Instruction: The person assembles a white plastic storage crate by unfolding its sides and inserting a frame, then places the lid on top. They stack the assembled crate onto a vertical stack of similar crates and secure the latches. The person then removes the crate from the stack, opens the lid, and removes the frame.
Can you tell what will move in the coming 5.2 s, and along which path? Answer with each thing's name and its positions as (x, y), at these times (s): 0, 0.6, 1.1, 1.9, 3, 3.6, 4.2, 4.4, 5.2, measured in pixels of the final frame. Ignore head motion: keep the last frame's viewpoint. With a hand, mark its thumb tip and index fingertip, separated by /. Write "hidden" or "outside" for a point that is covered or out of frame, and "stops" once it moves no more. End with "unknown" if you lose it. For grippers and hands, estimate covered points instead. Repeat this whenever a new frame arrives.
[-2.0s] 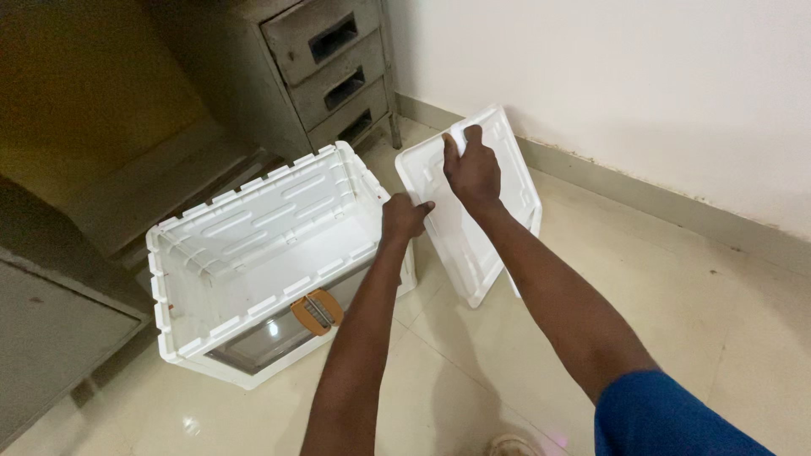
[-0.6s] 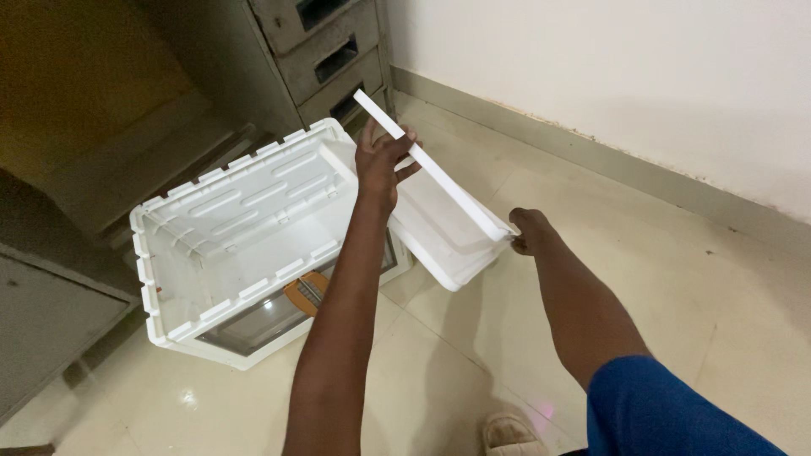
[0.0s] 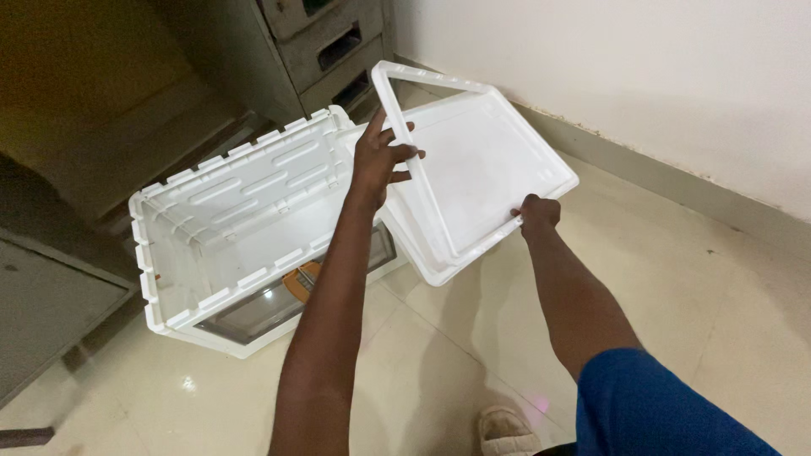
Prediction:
white plastic crate lid: (466, 177) (476, 105) (436, 84) outside (490, 61) (468, 112) (439, 144) (494, 218) (494, 218)
white rectangular plastic frame: (471, 158) (469, 97) (421, 83) outside (497, 90) (480, 157) (477, 172) (474, 166) (446, 292)
left hand: (411, 152)/(385, 102) (360, 147)/(326, 109) (307, 162)/(278, 134) (317, 140)/(300, 121) (365, 104)/(361, 80) (328, 94)/(357, 96) (344, 110)/(356, 92) (330, 110)/(341, 95) (313, 160)/(327, 165)
right hand: (530, 201)/(533, 204) (551, 114)/(567, 101) (504, 77)/(520, 52) outside outside outside outside/(591, 20) outside/(592, 8) (405, 153)/(423, 158)

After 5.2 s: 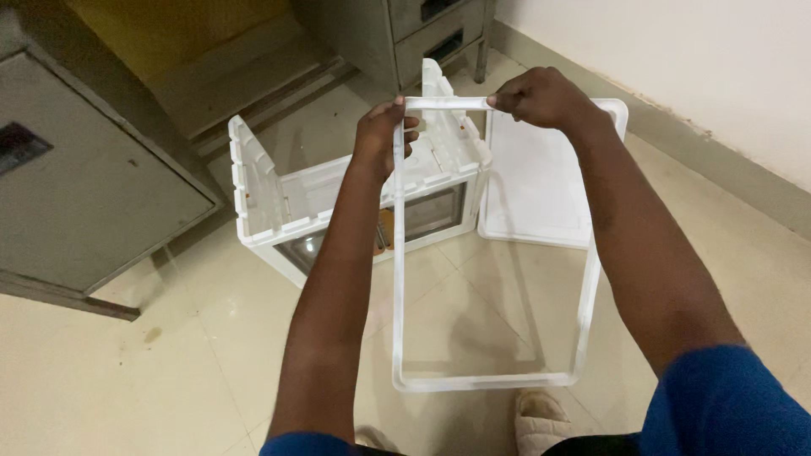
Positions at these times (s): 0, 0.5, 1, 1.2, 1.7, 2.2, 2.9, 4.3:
white rectangular plastic frame: (497, 243) (563, 258) (564, 251) (534, 250) (511, 121) (454, 95) (412, 61) (203, 319)
left hand: (402, 95)/(410, 104) (369, 148)/(371, 157) (321, 176)/(326, 179) (289, 160)/(290, 160) (279, 146)/(282, 144) (348, 95)/(397, 93) (291, 92)/(338, 117) (48, 353)/(114, 329)
right hand: (490, 101)/(504, 111) (496, 147)/(518, 147) (517, 133)/(538, 138) (578, 107)/(593, 148) (674, 130)/(637, 163) (599, 147)/(566, 167) (532, 75)/(535, 88) (294, 217)/(311, 195)

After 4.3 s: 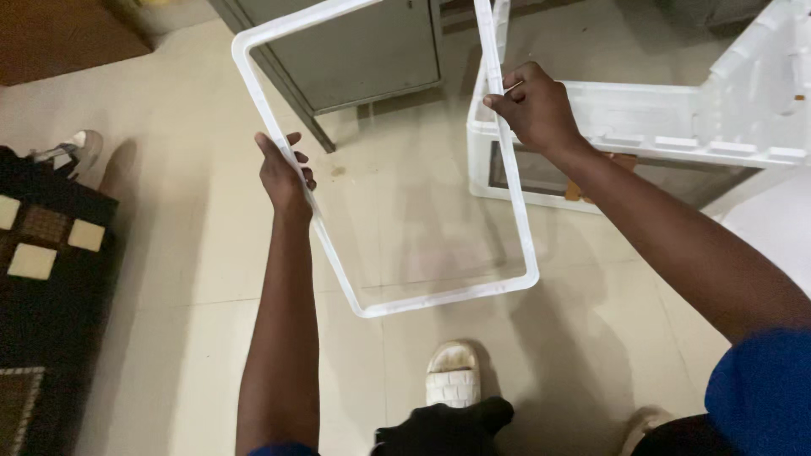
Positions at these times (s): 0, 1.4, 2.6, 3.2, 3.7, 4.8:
white folding storage crate: (640, 111) (640, 111) (524, 101) (522, 132) (518, 139) (520, 125)
white rectangular plastic frame: (387, 158) (386, 200) stops
left hand: (259, 138)/(300, 142) (428, 141)/(434, 138) (410, 108)/(400, 98) (432, 172)/(421, 178) (423, 126)/(405, 136) (441, 137)/(426, 151)
right hand: (488, 99)/(510, 84) (477, 177)/(476, 163) (617, 112)/(653, 86) (633, 127)/(690, 133) (583, 145)/(645, 151) (551, 145)/(600, 130)

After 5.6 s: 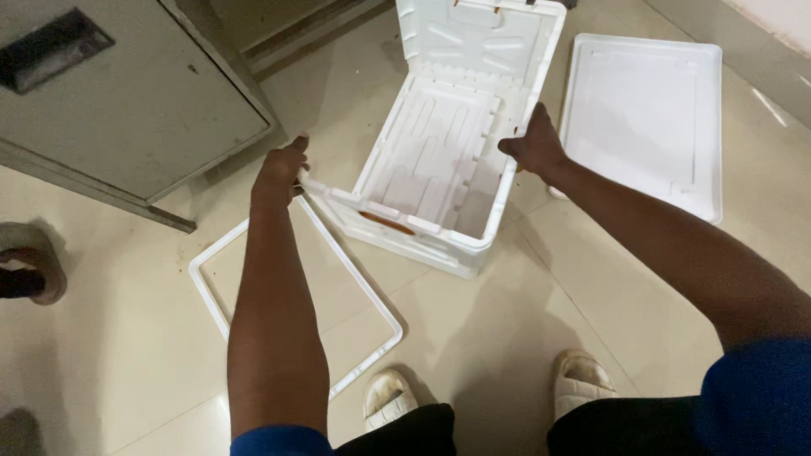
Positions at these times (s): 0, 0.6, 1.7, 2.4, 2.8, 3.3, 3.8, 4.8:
white folding storage crate: (437, 146) (436, 155) (460, 171) (466, 168) (463, 169) (468, 169) (446, 186) (449, 151)
left hand: (306, 135)/(303, 158) (343, 164)/(339, 176) (377, 178)/(373, 182) (363, 118)/(324, 114) (360, 110)/(308, 101) (350, 128)/(334, 114) (324, 150)/(310, 147) (342, 175)/(332, 182)
right hand: (503, 145)/(530, 108) (445, 182)/(450, 144) (521, 277)/(469, 281) (503, 303)/(480, 294) (514, 303)/(466, 298) (520, 303)/(471, 300) (506, 296)/(467, 302) (611, 154)/(580, 147)

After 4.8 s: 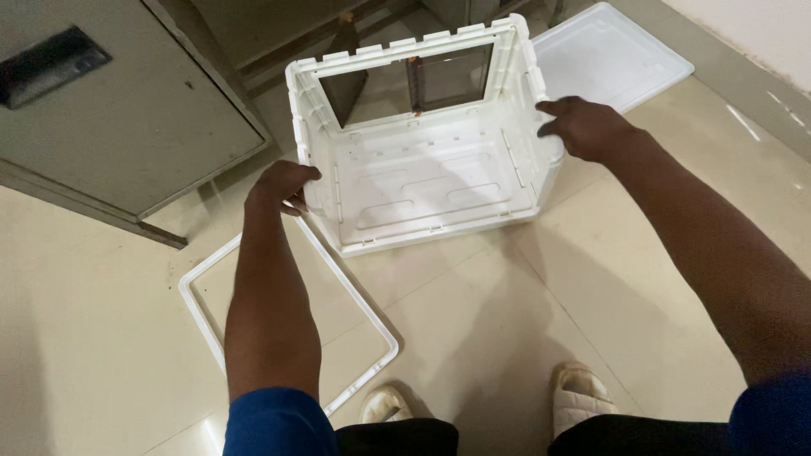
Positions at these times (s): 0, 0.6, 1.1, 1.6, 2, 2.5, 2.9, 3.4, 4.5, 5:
white folding storage crate: (421, 146) (431, 134) (424, 129) (413, 122) (428, 125) (429, 122) (432, 121) (442, 108) (446, 118) (437, 133)
left hand: (318, 176)/(309, 185) (317, 168)/(306, 147) (303, 139)/(291, 138) (305, 154)/(297, 137) (298, 160)/(289, 140) (304, 159)/(295, 140) (298, 158)/(287, 143) (311, 157)/(302, 145) (319, 154)/(310, 154) (309, 146)/(298, 153)
right hand: (568, 138)/(540, 134) (565, 121)/(571, 106) (494, 136)/(491, 112) (421, 185)/(423, 156) (413, 193)/(415, 151) (415, 186)/(406, 141) (420, 171)/(404, 124) (430, 160)/(420, 141) (437, 174)/(425, 160) (450, 149)/(445, 142)

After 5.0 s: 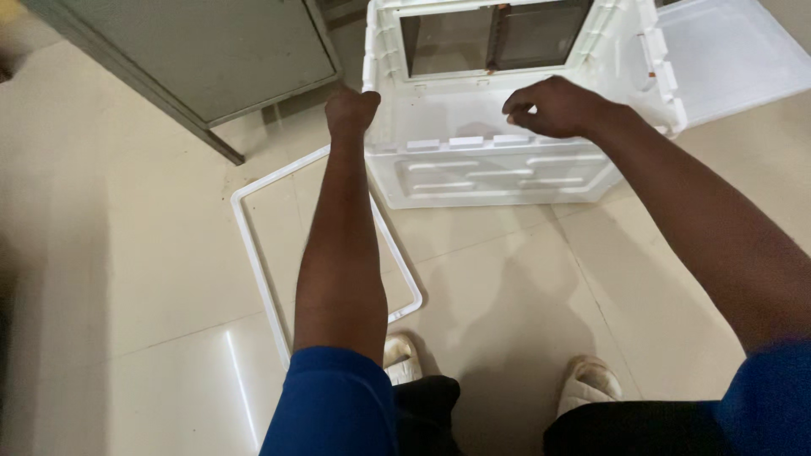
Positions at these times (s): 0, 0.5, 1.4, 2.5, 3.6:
white folding storage crate: (507, 99) (518, 98) (523, 111) stops
white rectangular plastic frame: (324, 251) (324, 251) (324, 251) (324, 251) (334, 233)
left hand: (374, 98)/(362, 103) (371, 105)/(356, 97) (362, 97)/(354, 97) (338, 176)/(341, 176) (339, 191)/(341, 186)
right hand: (514, 121)/(511, 114) (690, 96)/(711, 109) (635, 78)/(663, 56) (476, 285)/(438, 287) (431, 307)/(415, 297)

